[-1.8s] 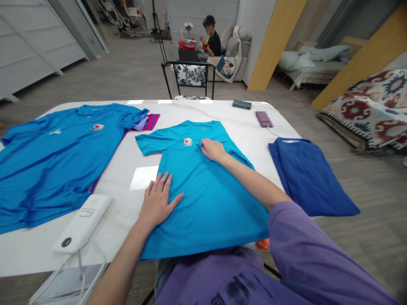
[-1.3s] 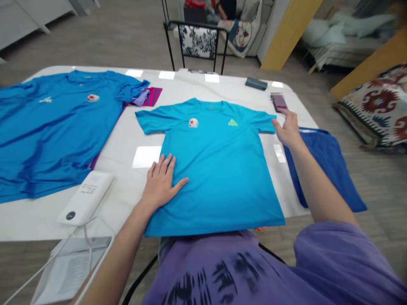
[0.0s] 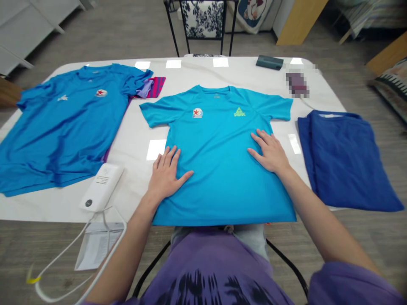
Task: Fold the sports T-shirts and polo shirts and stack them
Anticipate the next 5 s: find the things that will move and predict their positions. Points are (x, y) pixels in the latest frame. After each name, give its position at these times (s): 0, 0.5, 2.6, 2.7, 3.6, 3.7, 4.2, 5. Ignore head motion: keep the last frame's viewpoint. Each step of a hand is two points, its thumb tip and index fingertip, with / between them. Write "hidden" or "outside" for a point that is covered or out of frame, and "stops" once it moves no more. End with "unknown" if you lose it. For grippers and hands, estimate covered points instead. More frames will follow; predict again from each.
turquoise T-shirt with green logo and white back print: (219, 154) (219, 154) (228, 154) (228, 154) (225, 150) stops
left hand: (192, 171)/(181, 149) (193, 171)/(181, 150) (215, 228)/(223, 213) (220, 222)/(224, 206) (211, 193)/(207, 169) (211, 188)/(207, 165) (210, 185)/(208, 166) (291, 209)/(293, 205)

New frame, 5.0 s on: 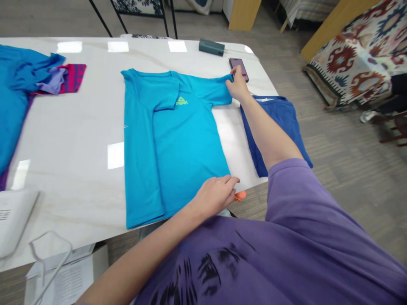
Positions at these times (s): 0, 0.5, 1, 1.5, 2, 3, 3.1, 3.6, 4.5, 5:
turquoise T-shirt with green logo and white back print: (173, 144) (153, 148) (150, 151) (142, 151) (152, 153) (164, 146) (168, 148) (164, 147) (294, 136) (279, 137)
left hand: (233, 189)/(236, 185) (169, 207)/(178, 198) (146, 215)/(153, 206) (153, 223)/(146, 194) (136, 230)/(146, 216) (117, 109)/(115, 106) (130, 115)/(119, 114) (132, 112)/(124, 113) (277, 91)/(273, 80) (271, 174)/(273, 153)
right hand: (226, 81)/(227, 73) (164, 41)/(159, 19) (118, 85)/(117, 73) (147, 152)/(142, 134) (200, 206)/(179, 202) (172, 104)/(179, 102) (176, 110)/(186, 107) (173, 106)/(178, 105) (332, 92)/(341, 85) (267, 130)/(270, 117)

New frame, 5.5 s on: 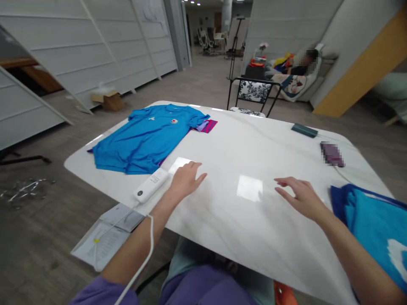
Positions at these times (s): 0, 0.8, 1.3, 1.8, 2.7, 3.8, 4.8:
blue T-shirt with white logo: (148, 137) (138, 132) (136, 128) (165, 155) (242, 202) (258, 196) (249, 196)
left hand: (205, 173)/(202, 165) (140, 162)/(142, 164) (133, 147)/(135, 150) (210, 187)/(211, 190) (219, 149)/(213, 145) (220, 208)/(220, 186) (232, 144)/(227, 138)
right hand: (279, 189)/(276, 182) (192, 130)/(192, 130) (195, 124)/(194, 124) (230, 131)/(232, 136) (290, 162)/(295, 159) (282, 234)/(290, 208) (293, 161)/(296, 156)

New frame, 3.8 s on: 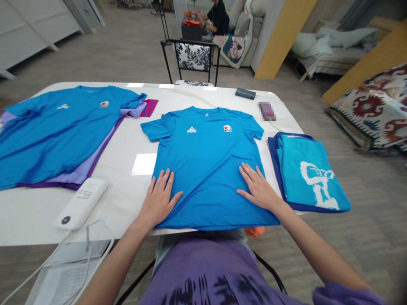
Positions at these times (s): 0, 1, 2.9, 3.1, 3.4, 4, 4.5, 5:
left hand: (181, 193)/(174, 172) (177, 123)/(172, 118) (142, 216)/(138, 208) (143, 217)/(136, 207) (169, 207)/(167, 185) stops
right hand: (238, 190)/(239, 167) (237, 125)/(240, 120) (268, 205)/(273, 206) (272, 209)/(275, 206) (261, 151)/(260, 147) (246, 120)/(248, 119) (233, 126)/(239, 121) (257, 113)/(258, 112)

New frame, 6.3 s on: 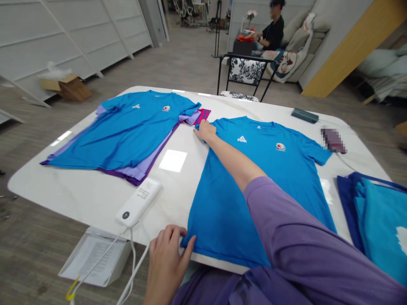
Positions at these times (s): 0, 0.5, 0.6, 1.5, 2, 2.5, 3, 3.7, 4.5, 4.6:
blue T-shirt with white logo: (258, 186) (265, 194) (272, 196) (279, 194) (268, 195) (268, 185) (278, 196) (282, 201) (266, 194) (266, 194)
left hand: (192, 238)/(187, 237) (211, 251)/(215, 250) (224, 257)/(232, 258) (256, 245)/(262, 219) (252, 244)/(262, 219) (251, 246)/(257, 214) (255, 249)/(259, 217) (345, 302)/(342, 289) (348, 301)/(343, 297) (355, 301)/(352, 295)
right hand: (193, 128)/(200, 123) (229, 102)/(228, 107) (249, 100)/(246, 106) (287, 136)/(292, 124) (246, 119)/(249, 120) (244, 112)/(244, 112) (250, 144)/(248, 141) (354, 284)/(348, 271) (327, 157)/(333, 153) (322, 157)/(332, 153)

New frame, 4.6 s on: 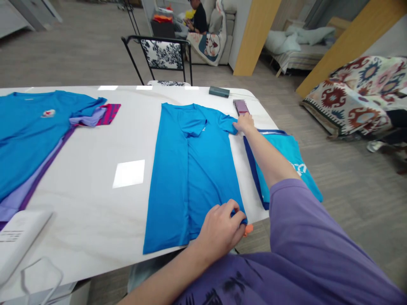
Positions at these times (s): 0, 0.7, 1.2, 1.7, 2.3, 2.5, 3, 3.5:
blue T-shirt with white logo: (192, 172) (188, 169) (176, 168) (178, 170) (178, 170) (178, 170) (181, 188) (179, 215)
left hand: (242, 223)/(242, 221) (212, 221)/(221, 221) (177, 230)/(180, 227) (190, 237)/(191, 210) (159, 257)/(159, 228) (156, 257)/(164, 236) (148, 284)/(163, 270) (113, 293)/(129, 268)
right hand: (233, 124)/(240, 119) (217, 87)/(217, 86) (172, 102)/(174, 102) (176, 122)/(185, 116) (193, 220)/(183, 195) (208, 249)/(196, 219) (226, 253)/(203, 252) (231, 260)/(215, 246)

